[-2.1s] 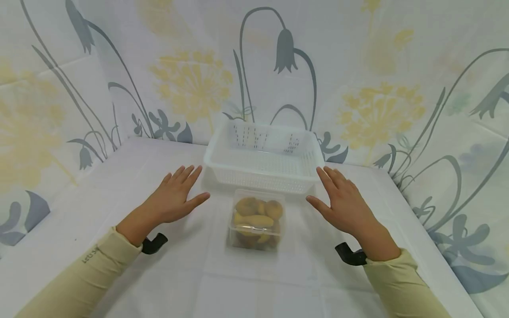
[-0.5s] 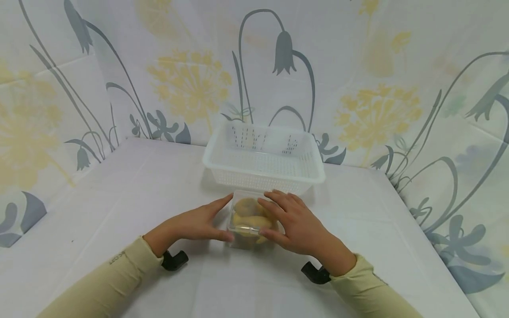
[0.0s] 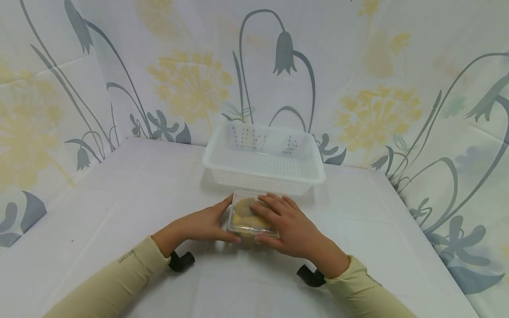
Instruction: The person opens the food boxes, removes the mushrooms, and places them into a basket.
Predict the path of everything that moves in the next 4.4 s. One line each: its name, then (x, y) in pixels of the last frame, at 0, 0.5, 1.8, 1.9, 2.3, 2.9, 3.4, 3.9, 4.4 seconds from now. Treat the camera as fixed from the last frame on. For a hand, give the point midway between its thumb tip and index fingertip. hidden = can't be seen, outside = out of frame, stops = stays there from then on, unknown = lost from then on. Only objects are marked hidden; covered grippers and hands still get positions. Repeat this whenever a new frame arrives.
left hand: (241, 213) (249, 207) (250, 207) (251, 208) (252, 209) (245, 208) (243, 209) stops
right hand: (256, 221) (254, 217) (255, 215) (254, 214) (257, 210) (263, 203) (272, 183) (284, 170) (287, 168)

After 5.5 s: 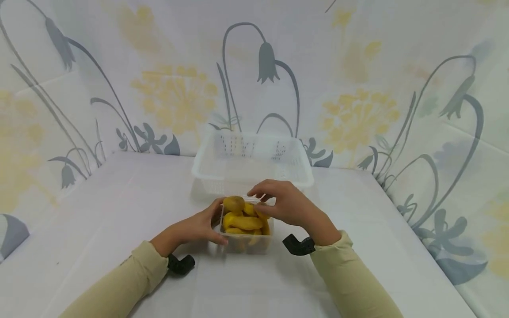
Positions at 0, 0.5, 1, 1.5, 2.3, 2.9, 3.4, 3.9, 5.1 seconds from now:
yellow mushroom with a long stem: (243, 223) (240, 221) (239, 220) (240, 218) (262, 184) (280, 160) (287, 157) (287, 162) (288, 186)
right hand: (254, 203) (246, 226) (248, 226) (247, 220) (270, 189) (288, 168) (292, 163) (292, 167) (291, 175)

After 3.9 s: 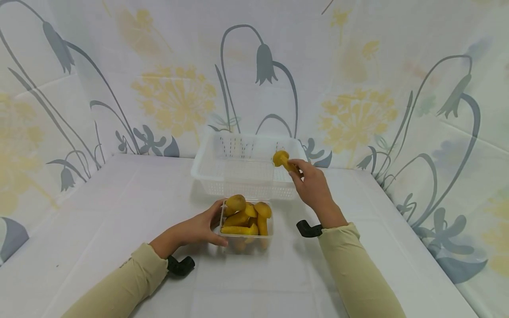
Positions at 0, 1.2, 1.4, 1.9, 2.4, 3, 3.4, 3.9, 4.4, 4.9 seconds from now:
yellow mushroom with a long stem: (285, 163) (289, 189) stops
yellow mushroom with a small cap: (263, 217) (263, 217) (263, 217) (263, 217) (263, 217) (263, 217) (260, 217) (260, 219) (266, 212) (278, 192)
right hand: (291, 167) (290, 176) (289, 175) (278, 181) (265, 193) (254, 209) (255, 211) (258, 211) (265, 199) (276, 184)

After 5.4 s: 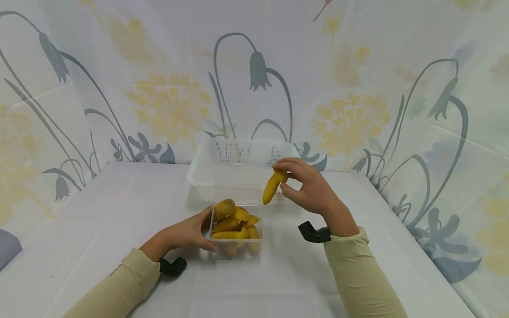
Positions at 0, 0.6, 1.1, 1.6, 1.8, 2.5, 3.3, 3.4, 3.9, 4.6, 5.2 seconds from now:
yellow mushroom with a small cap: (274, 185) (281, 177) (283, 172) (280, 174) (279, 175) (253, 173) stops
right hand: (279, 176) (289, 168) (289, 167) (286, 170) (285, 171) (283, 175) (275, 179) (272, 180) (260, 187) (239, 201) (226, 209)

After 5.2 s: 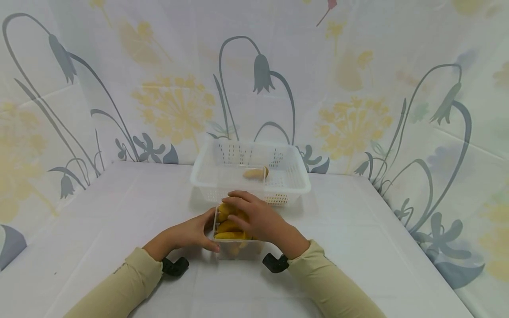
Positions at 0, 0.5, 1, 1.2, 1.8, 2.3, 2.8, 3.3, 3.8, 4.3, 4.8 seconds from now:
yellow mushroom with a broad brownish cap: (227, 210) (226, 212) (226, 211) (228, 209) (237, 199) (244, 190) (253, 181) (265, 170) (274, 164) (279, 162) (281, 163)
right hand: (228, 210) (228, 213) (229, 212) (230, 210) (239, 201) (246, 191) (258, 181) (271, 170) (281, 164) (287, 161) (289, 162)

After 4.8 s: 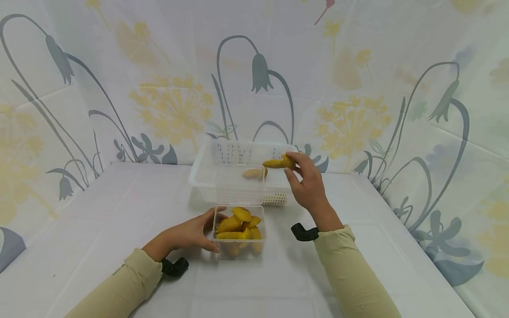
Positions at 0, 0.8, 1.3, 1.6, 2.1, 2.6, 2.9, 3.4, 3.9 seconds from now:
yellow mushroom with a broad brownish cap: (280, 163) (277, 174) (273, 179) (269, 183) stops
right hand: (287, 162) (279, 172) (277, 177) (277, 177) (275, 178) (274, 178) (272, 180) (263, 186) (251, 198)

